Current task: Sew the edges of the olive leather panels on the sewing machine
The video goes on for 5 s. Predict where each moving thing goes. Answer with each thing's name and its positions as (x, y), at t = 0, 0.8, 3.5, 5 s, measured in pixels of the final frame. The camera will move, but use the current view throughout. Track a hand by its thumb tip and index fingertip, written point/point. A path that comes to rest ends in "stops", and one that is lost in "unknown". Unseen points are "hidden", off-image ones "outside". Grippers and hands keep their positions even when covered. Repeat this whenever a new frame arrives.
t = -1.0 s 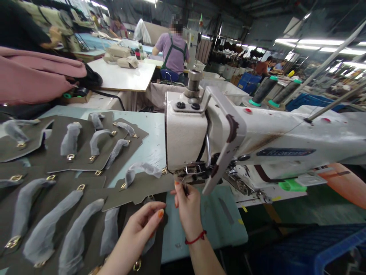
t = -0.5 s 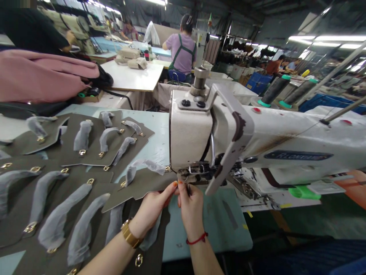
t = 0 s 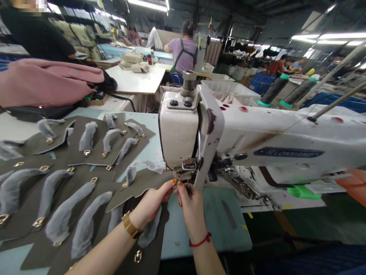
olive leather panel with wrapped handle: (140, 185) (138, 179) (170, 226) (166, 227)
small dark thread snips: (189, 189) (187, 216) hidden (192, 218)
left hand: (174, 181)/(168, 194) (173, 175)/(168, 188) (162, 196)/(166, 180) (175, 199)/(179, 195)
right hand: (180, 182)/(177, 194) (179, 212)/(178, 226) unknown

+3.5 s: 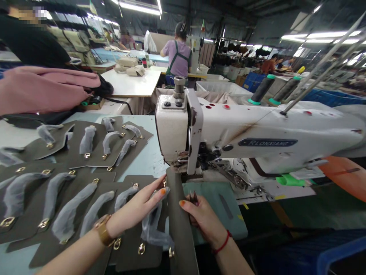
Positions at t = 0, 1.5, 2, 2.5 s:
olive leather panel with wrapped handle: (170, 218) (166, 218) (166, 208) (165, 199)
small dark thread snips: hidden (190, 209) (188, 196) (186, 185)
left hand: (162, 191)/(165, 177) (173, 193)/(177, 190) (173, 181)/(177, 180) unknown

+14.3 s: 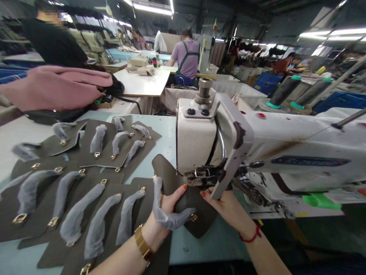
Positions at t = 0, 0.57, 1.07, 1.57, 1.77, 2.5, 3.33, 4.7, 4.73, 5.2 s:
olive leather panel with wrapped handle: (179, 199) (178, 196) (172, 191) (169, 189) (168, 187) (168, 186) (168, 181) (160, 176) (160, 177) (159, 180)
small dark thread snips: hidden (210, 196) (202, 198) (201, 204) (201, 207) (203, 208) (201, 208) (197, 222) (197, 223) (202, 205)
left hand: (188, 185)/(186, 180) (188, 178)/(186, 171) unknown
right hand: (203, 192)/(210, 205) (199, 192)/(209, 203) (192, 194)/(193, 207) (188, 195)/(189, 204) (187, 199)/(189, 215) (193, 202)/(188, 218) (188, 202)/(186, 215) (188, 217)/(185, 229) (188, 217)/(186, 230) (194, 195)/(185, 206)

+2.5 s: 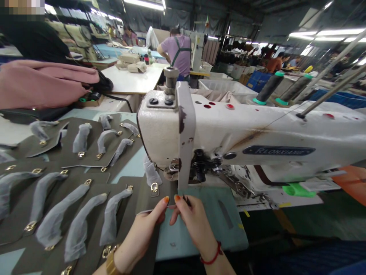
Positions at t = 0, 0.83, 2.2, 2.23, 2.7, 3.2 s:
olive leather panel with wrapped handle: (153, 182) (153, 177) (146, 172) (146, 173) (145, 177) (142, 183)
small dark thread snips: (188, 202) (185, 202) (184, 217) (185, 217) (187, 199) (175, 191)
left hand: (167, 199)/(160, 218) (167, 191)/(162, 207) (167, 185)/(166, 194) (168, 186)/(168, 193) (137, 211)/(139, 200) (156, 188)/(160, 179)
right hand: (177, 196)/(173, 212) (173, 196)/(170, 210) (175, 212)/(173, 224) (175, 212)/(173, 224) (179, 189)/(171, 201) (167, 183)/(167, 197)

